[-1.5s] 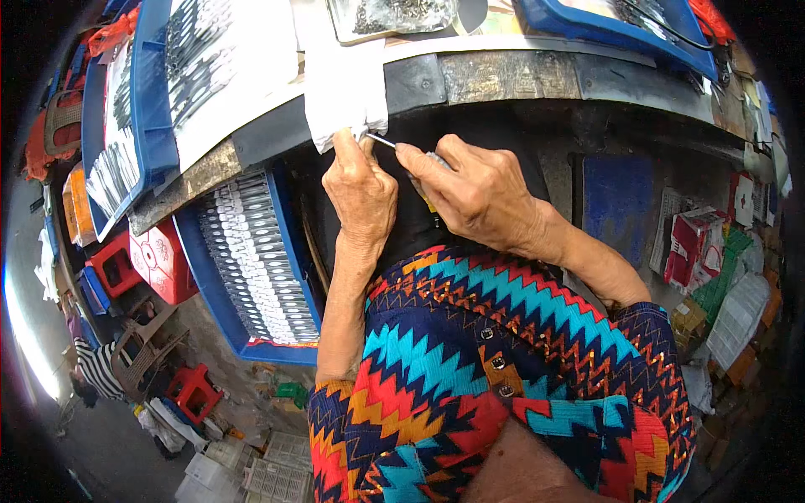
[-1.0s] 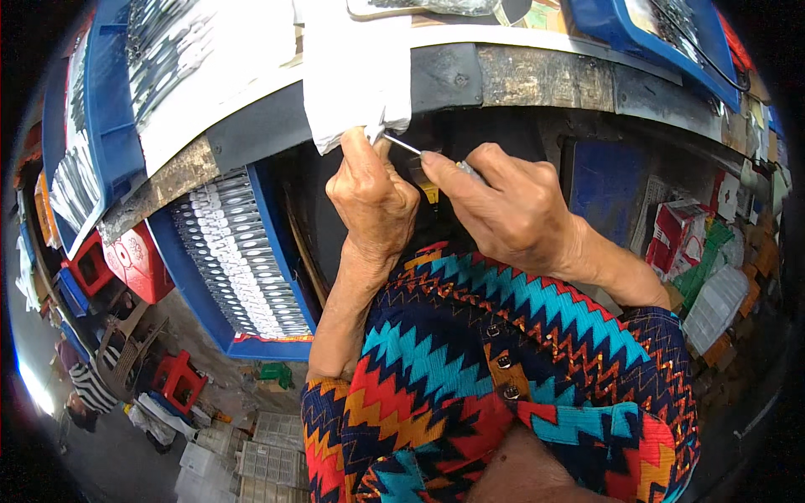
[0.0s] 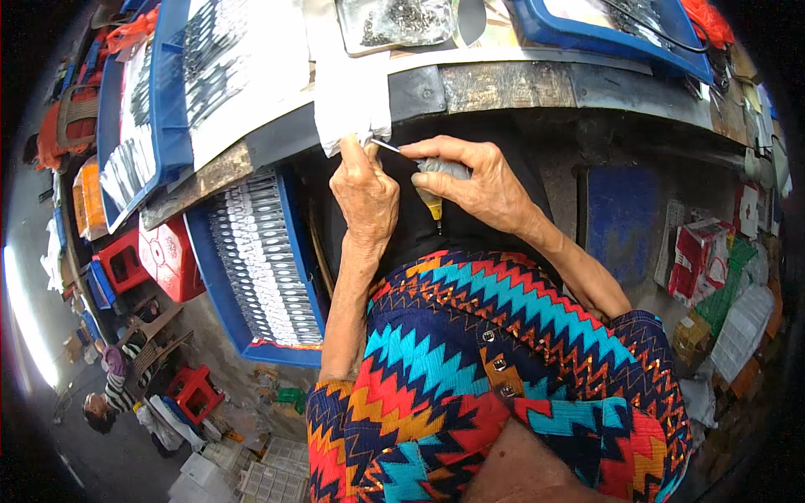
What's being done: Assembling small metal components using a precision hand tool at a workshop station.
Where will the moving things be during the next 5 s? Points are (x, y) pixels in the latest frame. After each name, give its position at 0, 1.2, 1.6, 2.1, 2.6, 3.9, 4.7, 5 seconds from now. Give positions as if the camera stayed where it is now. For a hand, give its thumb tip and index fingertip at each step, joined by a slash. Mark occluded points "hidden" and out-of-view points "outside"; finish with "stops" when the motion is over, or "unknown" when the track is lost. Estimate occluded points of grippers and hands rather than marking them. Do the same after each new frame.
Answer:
right hand: (421, 183)/(412, 155) (426, 177)/(411, 151) (429, 182)/(413, 155) (432, 159)/(406, 155) (421, 174)/(416, 149) (417, 159)/(408, 157) (410, 165)/(407, 162) (409, 160)/(402, 167)

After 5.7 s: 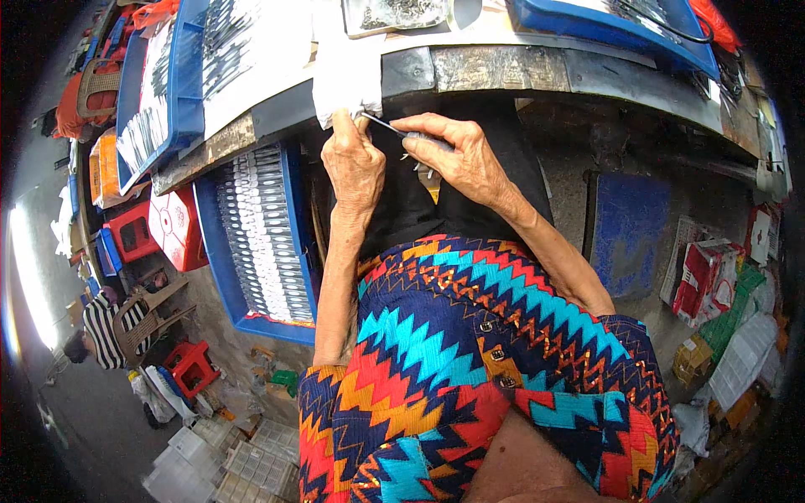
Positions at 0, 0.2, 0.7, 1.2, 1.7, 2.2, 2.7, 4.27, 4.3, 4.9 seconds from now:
gray-handled screwdriver: (411, 138) (412, 139) (414, 133) (417, 139) (418, 144) (414, 142) (408, 138) (413, 146) (413, 145) (434, 178)
right hand: (409, 147)/(399, 127) (409, 145)/(399, 123) (415, 153)/(402, 129) (406, 147)/(405, 135) (404, 135)/(402, 135) (402, 142)/(399, 133) (400, 149)/(395, 133) (393, 146)/(390, 132) (393, 145)/(388, 131) (433, 189)/(427, 173)

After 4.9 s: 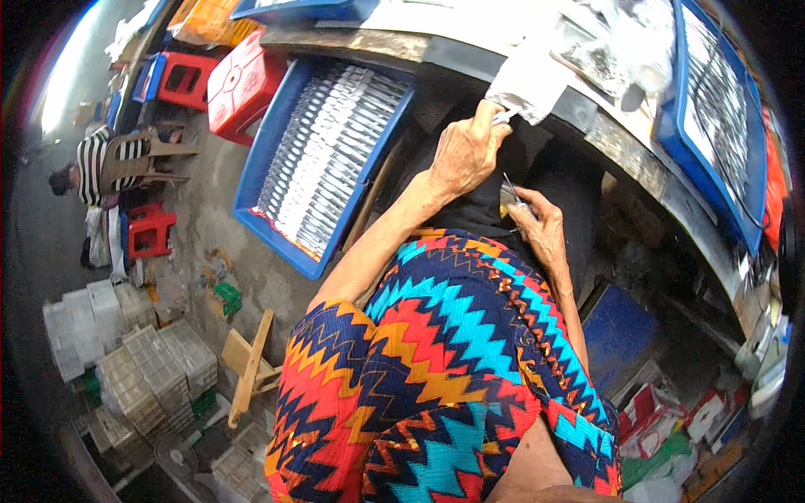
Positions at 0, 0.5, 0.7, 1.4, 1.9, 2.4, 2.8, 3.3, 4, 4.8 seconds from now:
gray-handled screwdriver: (518, 201) (493, 213) (497, 213) (496, 215) (495, 215) (495, 215) (515, 212) (518, 211) (542, 209) (539, 207)
slim metal component with white end: (502, 117) (351, 107) (289, 114) (301, 139) (308, 145) (309, 153) hidden hidden hidden hidden
left hand: (501, 127)/(495, 114) (363, 111)/(363, 114) (301, 116)/(303, 121) (306, 145)/(300, 144) (309, 140)/(306, 142) (304, 144)/(299, 146) (409, 152)/(412, 146) (470, 156)/(459, 145) (492, 170)/(488, 149) (466, 210)/(468, 190)
right hand: (514, 209)/(514, 194) (491, 219)/(486, 207) (494, 220)/(489, 208) (493, 222)/(491, 211) (491, 224)/(491, 213) (491, 224)/(491, 212) (513, 218)/(509, 209) (518, 214)/(512, 202) (550, 204)/(537, 191) (549, 202)/(534, 188)

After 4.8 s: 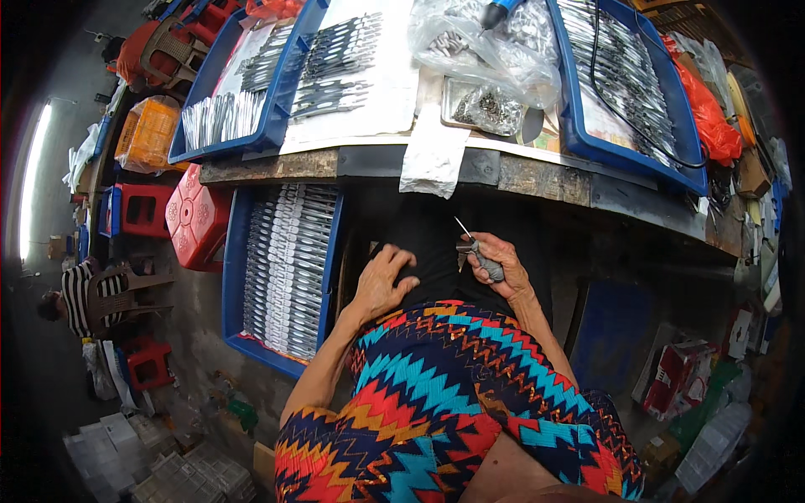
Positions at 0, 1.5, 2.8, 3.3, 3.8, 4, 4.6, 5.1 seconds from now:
gray-handled screwdriver: (478, 254) (474, 258) (498, 252) (485, 231) (487, 229) (483, 228) (493, 228) (487, 233)
slim metal component with white end: hidden (328, 73) (440, 196) (443, 197) (444, 199) (446, 199) (452, 204) (445, 196)
left hand: (416, 281)/(412, 264) (326, 82)/(329, 64) (443, 199)/(451, 205) (446, 198)/(447, 206) (446, 200)/(446, 201) (449, 200)/(445, 198) (452, 213)/(447, 202) (447, 204)/(440, 198)
right hand: (485, 246)/(468, 239) (477, 252)/(462, 246) (497, 265)/(490, 244) (483, 245)/(478, 220) (486, 244)/(480, 218) (492, 247)/(483, 222) (497, 249)/(483, 221) (489, 228)/(476, 219)

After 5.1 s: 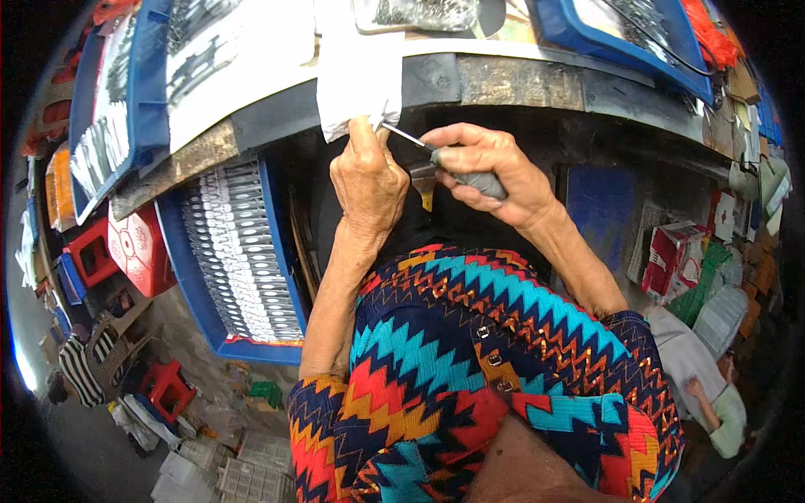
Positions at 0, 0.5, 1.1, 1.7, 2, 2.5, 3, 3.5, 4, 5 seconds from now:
gray-handled screwdriver: (447, 161) (438, 153) (451, 155) (435, 148) (432, 148) (440, 162) (421, 151) (429, 148) (429, 147) (435, 150)
slim metal component with white end: (379, 123) (377, 123) (377, 127) (364, 117) stops
left hand: (383, 133)/(373, 127) (380, 126)/(372, 126) (381, 131)/(373, 128) (367, 123)/(361, 126) (371, 123)/(365, 127) (369, 127)/(360, 126) (364, 126)/(356, 120) (370, 123)/(362, 123) stops
right hand: (448, 156)/(427, 144) (434, 168)/(428, 143) (443, 149)/(433, 146) (422, 158)/(422, 140) (420, 159)/(420, 144) (431, 142)/(415, 149) (417, 164)/(403, 140) (424, 161)/(413, 135) stops

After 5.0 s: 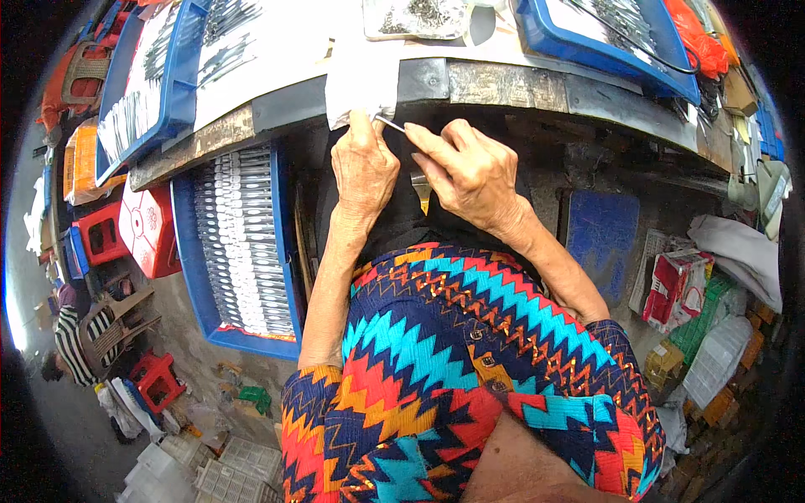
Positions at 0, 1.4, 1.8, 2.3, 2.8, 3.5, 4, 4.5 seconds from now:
gray-handled screwdriver: (431, 146) (434, 160) (428, 149) (431, 152) (433, 162) (422, 149) (424, 152) (441, 213)
slim metal component with white end: (374, 118) (381, 126) (374, 118) (381, 124) (378, 118) (372, 118) (373, 121) (350, 109)
left hand: (376, 124)/(370, 116) (382, 136)/(375, 130) (380, 125)/(373, 121) (384, 132)/(377, 126) (378, 128)/(374, 123) (372, 124)/(369, 126) (375, 129)/(375, 125) (360, 110)/(351, 112)
right hand: (425, 160)/(416, 132) (428, 144)/(411, 142) (424, 161)/(424, 127) (424, 164)/(419, 140) (432, 140)/(414, 140) (415, 160)/(410, 145) (417, 164)/(411, 148) (446, 229)/(435, 211)

